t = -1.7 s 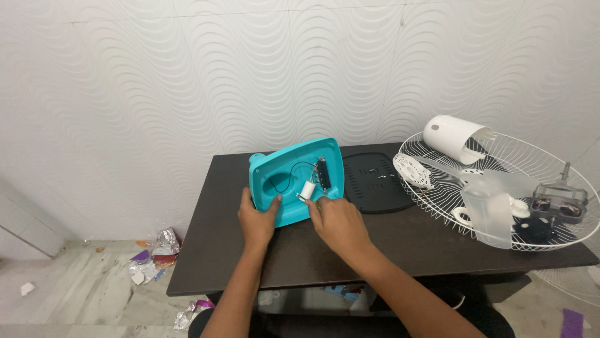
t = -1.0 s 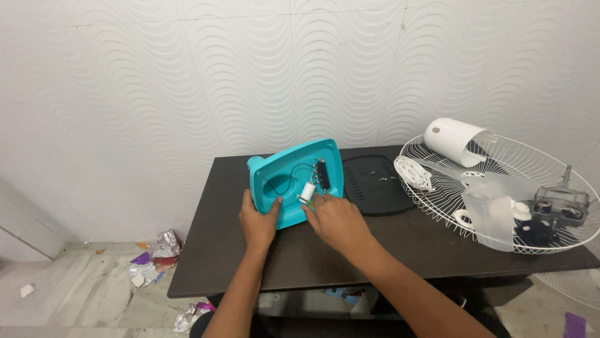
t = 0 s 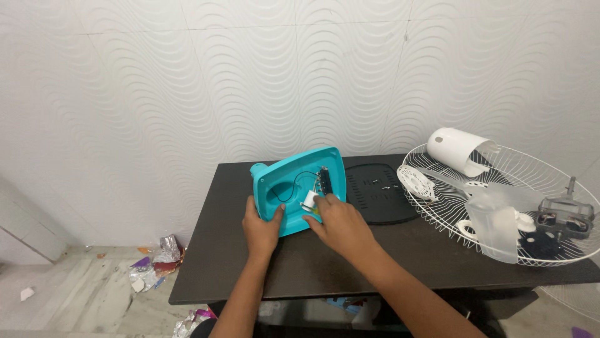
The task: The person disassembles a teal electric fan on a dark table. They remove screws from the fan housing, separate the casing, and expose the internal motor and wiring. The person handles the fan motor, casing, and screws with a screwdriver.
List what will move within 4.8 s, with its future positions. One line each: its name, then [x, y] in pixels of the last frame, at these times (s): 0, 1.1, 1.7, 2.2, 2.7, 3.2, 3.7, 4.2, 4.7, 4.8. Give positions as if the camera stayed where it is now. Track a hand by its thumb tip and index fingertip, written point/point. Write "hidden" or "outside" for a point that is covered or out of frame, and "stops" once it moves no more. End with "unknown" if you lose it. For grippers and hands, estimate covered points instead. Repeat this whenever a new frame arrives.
left hand: [283, 205]/[269, 202] [283, 205]/[268, 202] [283, 205]/[268, 204] [296, 211]/[298, 198] [295, 207]/[296, 202] [296, 207]/[296, 203] [294, 207]/[296, 202] [295, 207]/[296, 204] [300, 210]/[302, 205] [301, 211]/[302, 206]

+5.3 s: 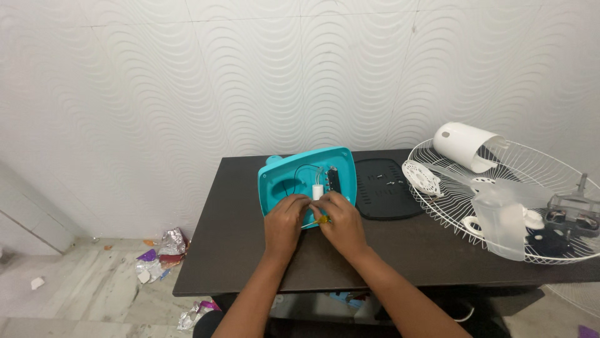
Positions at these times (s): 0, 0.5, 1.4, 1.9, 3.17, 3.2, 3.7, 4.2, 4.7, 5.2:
yellow-handled screwdriver: [321, 221] [326, 224] [332, 215] [336, 214] [347, 208] [347, 207] [351, 203] [398, 182] [381, 191] [388, 190]
white cylindrical capacitor: [318, 192] [314, 191] [322, 206] [321, 206] [322, 213] [322, 213] [322, 210] [315, 206] [288, 188] [294, 208]
left hand: [307, 206]/[308, 201] [311, 205]/[309, 201] [315, 208]/[316, 198] [315, 206]/[313, 199] [318, 208]/[313, 204] [318, 208]/[313, 204] [324, 211]/[316, 203] [319, 214]/[311, 199] [294, 204]/[294, 188] [297, 212]/[293, 192]
right hand: [312, 209]/[315, 203] [316, 211]/[317, 197] [317, 210]/[317, 196] [313, 212]/[320, 200] [324, 205]/[318, 203] [324, 205]/[318, 203] [332, 198]/[331, 198] [381, 185]/[380, 180] [380, 201]/[379, 197] [380, 197]/[382, 186]

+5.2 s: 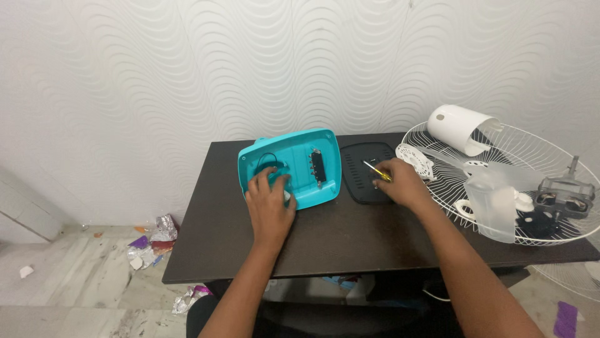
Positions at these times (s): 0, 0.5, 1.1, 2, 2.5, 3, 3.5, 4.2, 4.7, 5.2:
teal fan base housing: [289, 171] [288, 174] [291, 170] [300, 164] [302, 167] [302, 167] [300, 166] [299, 167] [292, 152] [286, 152]
yellow-handled screwdriver: [382, 175] [349, 192] [349, 197] [352, 193] [344, 192] [343, 193] [341, 191] [341, 192] [332, 179] [323, 174]
left hand: [291, 198]/[287, 178] [317, 198]/[314, 173] [267, 159]/[219, 142] [278, 179]/[268, 176] [280, 181]/[264, 165] [281, 181]/[266, 169] [278, 181]/[266, 169] [275, 180]/[266, 173] [271, 168]/[262, 161] [267, 167]/[259, 163]
right hand: [374, 183]/[377, 171] [351, 193]/[352, 185] [341, 197]/[340, 189] [345, 193]/[344, 183] [341, 191]/[347, 192] [338, 198]/[340, 187] [339, 198]/[340, 187] [339, 196]/[339, 188] [325, 183]/[328, 175] [324, 184]/[322, 174]

